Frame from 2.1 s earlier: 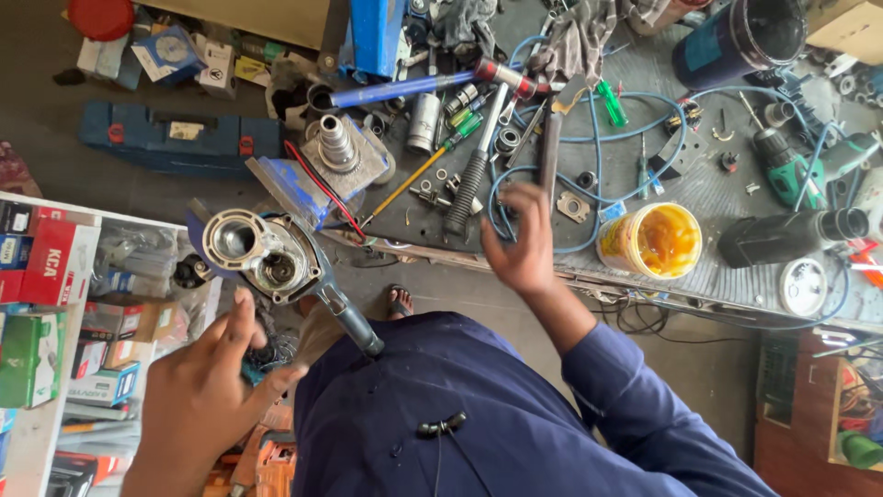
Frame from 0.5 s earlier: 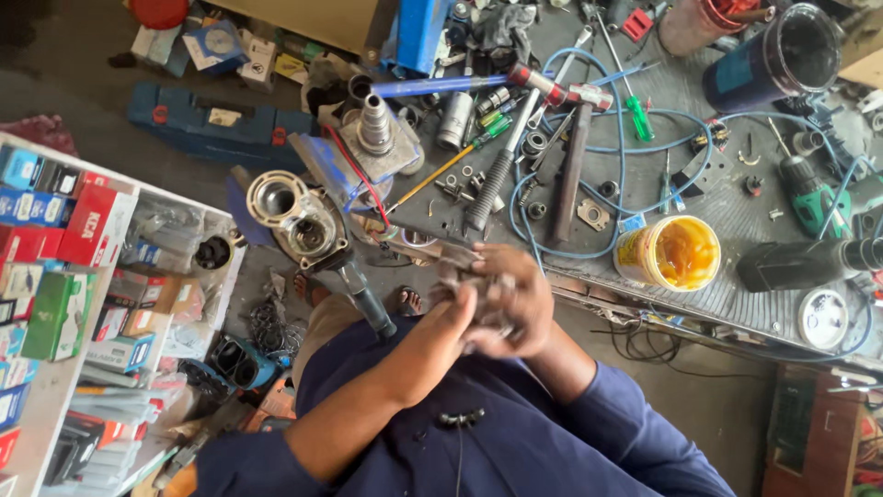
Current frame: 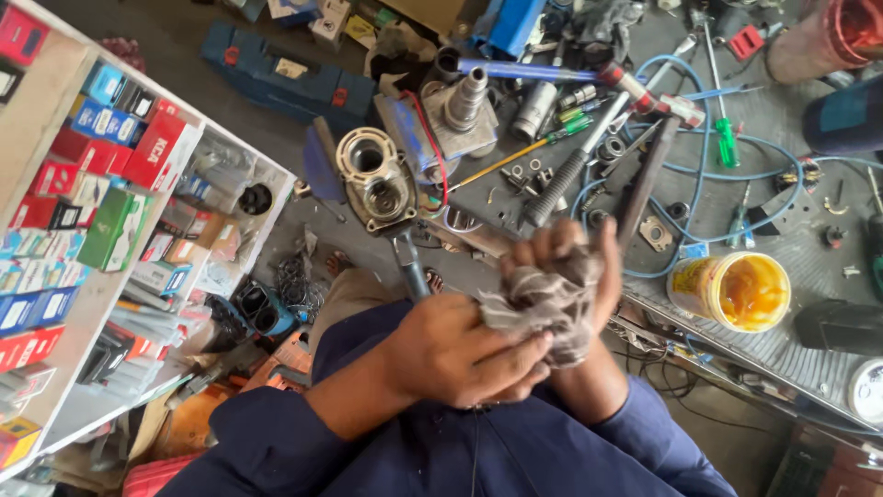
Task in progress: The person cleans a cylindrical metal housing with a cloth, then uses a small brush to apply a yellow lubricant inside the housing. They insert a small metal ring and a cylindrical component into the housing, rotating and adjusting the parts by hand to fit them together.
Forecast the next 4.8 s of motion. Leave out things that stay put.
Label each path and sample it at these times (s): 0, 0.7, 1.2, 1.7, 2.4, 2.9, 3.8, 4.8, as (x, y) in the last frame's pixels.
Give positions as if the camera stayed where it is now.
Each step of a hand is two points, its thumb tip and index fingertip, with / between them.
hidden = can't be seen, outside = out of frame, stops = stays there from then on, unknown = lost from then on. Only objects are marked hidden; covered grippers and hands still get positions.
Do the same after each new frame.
grey striped cloth: (549, 297) (406, 323) (262, 434) (511, 376) (480, 375) (487, 449) (681, 281) (687, 131)
left hand: (539, 367)/(549, 329) (481, 329)/(466, 267) (310, 482)/(457, 332) (417, 450)/(455, 404) (311, 237)/(358, 216) (298, 219)/(363, 197) (318, 250)/(387, 224) (257, 287)/(247, 283)
right hand: (618, 228)/(563, 260) (539, 450)/(458, 313) (394, 440)/(449, 343) (609, 350)/(542, 309) (463, 354)/(493, 348) (473, 416)/(489, 426) (682, 268)/(719, 248) (625, 147)/(628, 135)

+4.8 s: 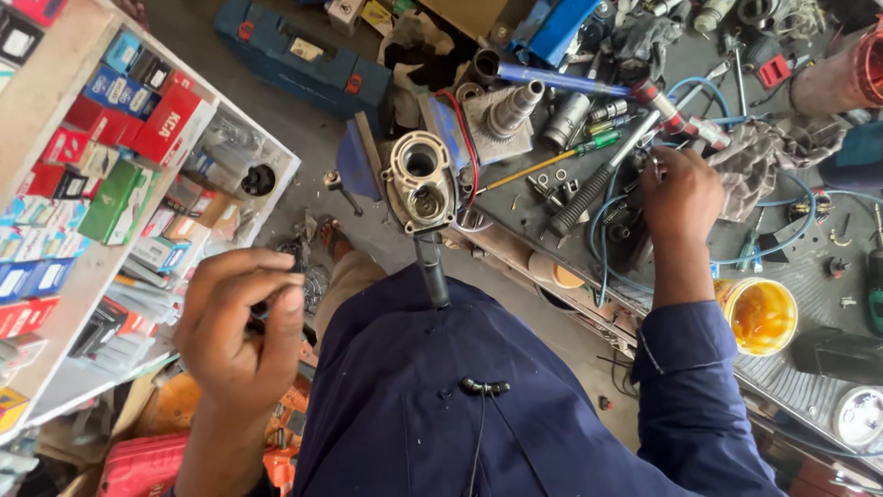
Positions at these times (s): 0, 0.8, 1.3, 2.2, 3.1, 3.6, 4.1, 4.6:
metal gear shaft with bearing: (654, 166) (446, 256) (428, 202) stops
left hand: (296, 284)/(285, 279) (440, 281)/(444, 249) (417, 223)/(412, 195) (411, 219)/(426, 198) (403, 218)/(408, 200) (400, 224)/(401, 205) (409, 215)/(407, 194) (411, 217)/(405, 198)
right hand: (649, 164)/(654, 152) (474, 256)/(458, 236) (436, 240)/(442, 195) (421, 232)/(438, 192) (422, 235)/(441, 196) (436, 234)/(446, 202) (427, 227)/(444, 199) (426, 226)/(444, 199)

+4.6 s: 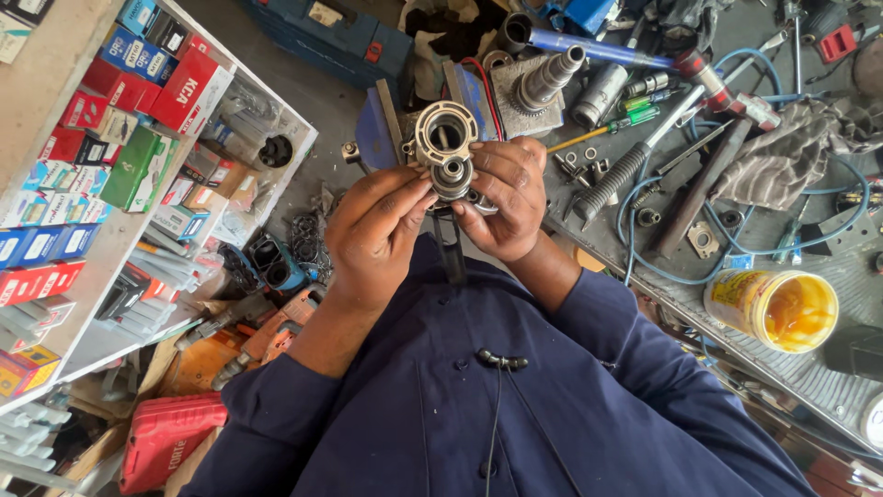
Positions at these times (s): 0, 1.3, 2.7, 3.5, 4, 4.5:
left hand: (435, 193)/(430, 173) (434, 190)/(425, 172) (442, 196)/(430, 183) (449, 197)/(433, 187) stops
right hand: (449, 203)/(470, 175) (461, 194)/(469, 180) (464, 195)/(470, 180) (462, 199)/(469, 187) (456, 194)/(471, 190) (450, 184)/(471, 191)

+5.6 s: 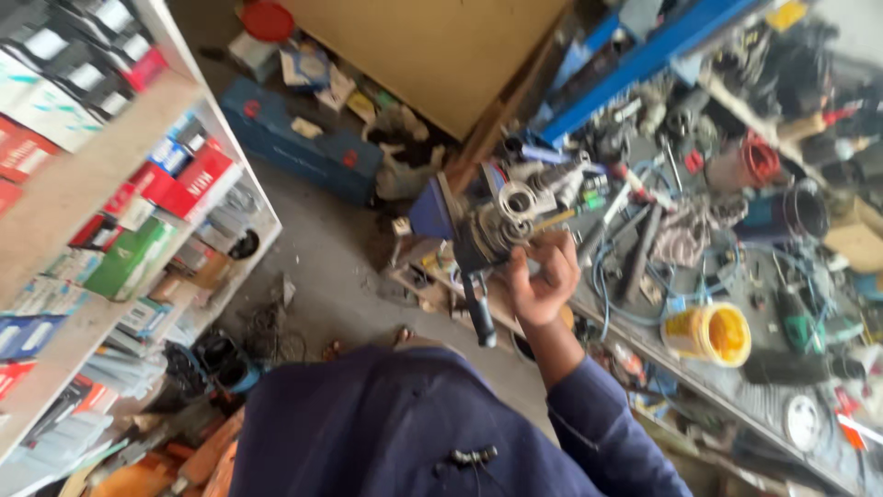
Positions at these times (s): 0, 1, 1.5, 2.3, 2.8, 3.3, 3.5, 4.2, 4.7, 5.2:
metal gear shaft with bearing: (516, 229) (520, 222) (510, 239) (499, 236) stops
left hand: (406, 271)/(416, 244) (418, 199)/(431, 156) (352, 122)/(350, 68) (486, 253)/(454, 203) (487, 249)/(454, 194) (494, 252)/(463, 191) (489, 250)/(463, 193) (489, 246)/(467, 192) (494, 249)/(461, 183) (493, 243)/(462, 186)
right hand: (517, 249)/(526, 255) (519, 251)/(533, 262) (507, 257)/(520, 262) (515, 244)/(551, 198) (516, 247)/(526, 194) (510, 250)/(517, 197) (513, 250)/(522, 203) (517, 248)/(518, 207) (514, 244)/(526, 202) (511, 246)/(527, 208)

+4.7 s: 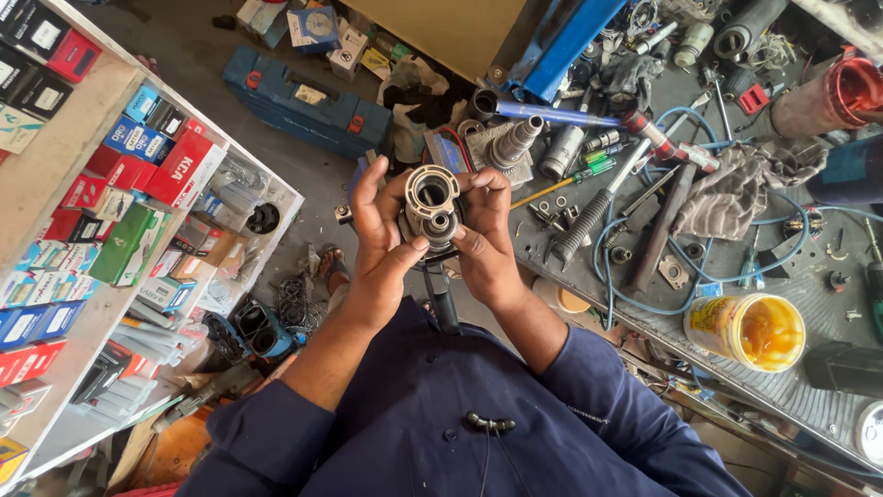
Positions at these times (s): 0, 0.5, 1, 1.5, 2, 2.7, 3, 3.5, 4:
left hand: (425, 240)/(382, 160) (419, 235)/(384, 164) (433, 240)/(389, 157) (432, 239)/(383, 161) (424, 246)/(412, 224) (428, 245)/(417, 227) (429, 244)/(417, 227) (431, 244)/(416, 225) (427, 243)/(415, 235)
right hand: (453, 233)/(475, 177) (452, 235)/(476, 184) (454, 230)/(470, 183) (450, 237)/(456, 211) (458, 237)/(456, 217) stops

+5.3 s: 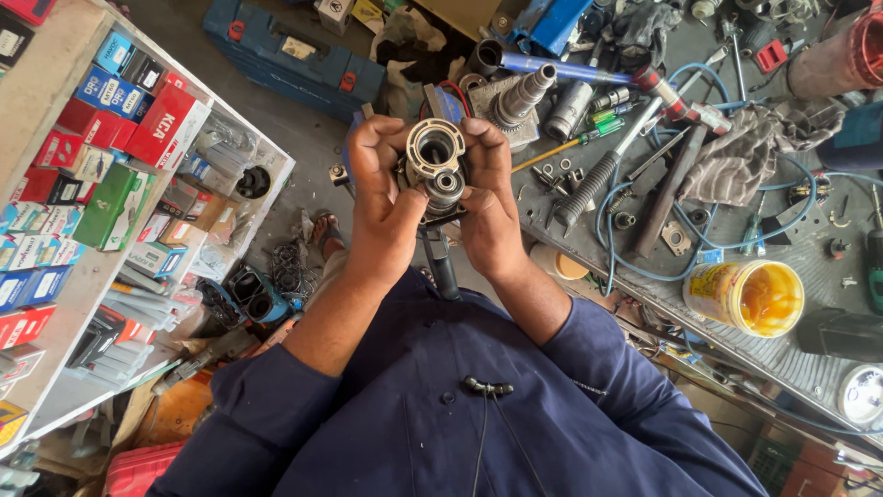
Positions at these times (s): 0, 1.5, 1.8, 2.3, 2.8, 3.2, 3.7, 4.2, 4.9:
metal gear shaft with bearing: (446, 184) (449, 197) (461, 198) (463, 190) (461, 187) (461, 187) (455, 188) (455, 190) (446, 196)
left hand: (423, 188)/(395, 122) (430, 202)/(428, 113) (432, 199)/(434, 115) (434, 193)/(440, 114) (439, 192)/(436, 111) (439, 196)/(433, 112) (442, 200)/(429, 112) (447, 212)/(434, 118) (440, 218)/(430, 125)
right hand: (464, 197)/(468, 121) (466, 201)/(475, 136) (467, 200)/(488, 144) (479, 194)/(493, 141) (474, 200)/(493, 141) (467, 203)/(495, 142) (464, 211)/(491, 146) (462, 214)/(487, 155) (465, 212)/(479, 161)

